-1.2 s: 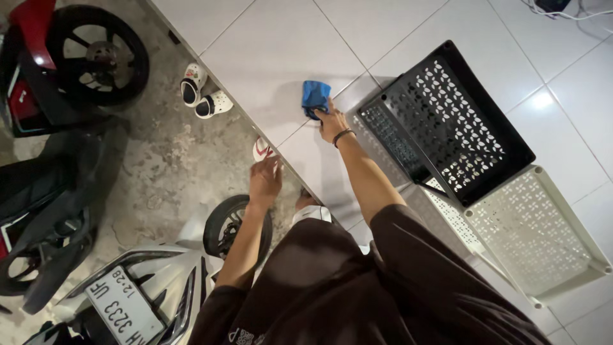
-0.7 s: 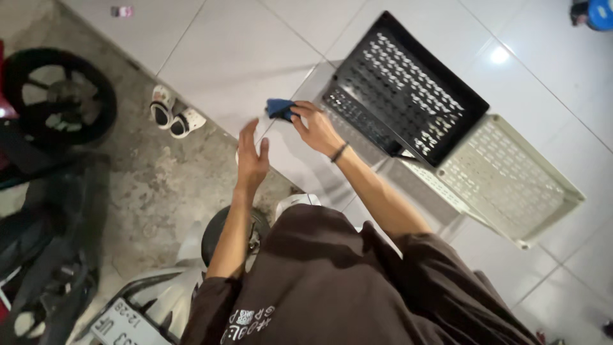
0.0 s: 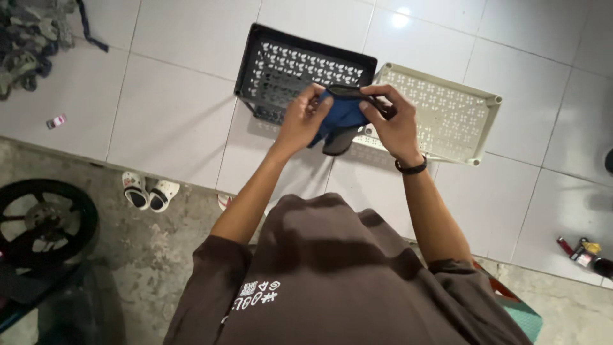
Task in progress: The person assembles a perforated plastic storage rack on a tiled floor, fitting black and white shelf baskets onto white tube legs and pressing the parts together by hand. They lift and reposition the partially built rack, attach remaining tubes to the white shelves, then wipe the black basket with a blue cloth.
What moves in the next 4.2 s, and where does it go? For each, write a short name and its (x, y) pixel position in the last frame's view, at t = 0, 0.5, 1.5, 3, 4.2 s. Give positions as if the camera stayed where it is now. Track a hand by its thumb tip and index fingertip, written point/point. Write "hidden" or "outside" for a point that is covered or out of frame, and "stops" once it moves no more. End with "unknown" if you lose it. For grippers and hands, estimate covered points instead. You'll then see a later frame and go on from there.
blue cloth: (341, 117) (369, 103) (326, 73) (287, 67) (271, 71)
left hand: (332, 100)/(328, 103) (361, 75)/(357, 79) (264, 49)/(270, 46) (239, 76)/(240, 69) (236, 76)/(239, 68)
right hand: (363, 106)/(364, 93) (408, 90)/(419, 76) (340, 70)/(336, 51) (277, 78)/(253, 74) (271, 91)/(252, 80)

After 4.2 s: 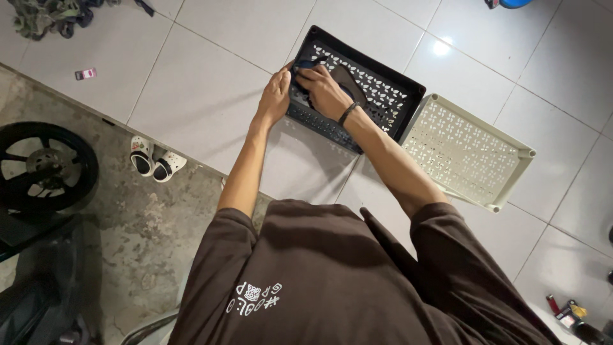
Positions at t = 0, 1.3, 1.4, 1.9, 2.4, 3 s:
blue cloth: (321, 75) (355, 71) (363, 83) (391, 126) (380, 142) (307, 106)
right hand: (315, 94)/(299, 79) (354, 90)/(354, 85) (368, 99)/(369, 93) (399, 115)/(401, 114) (383, 156)/(386, 144) (324, 119)/(308, 107)

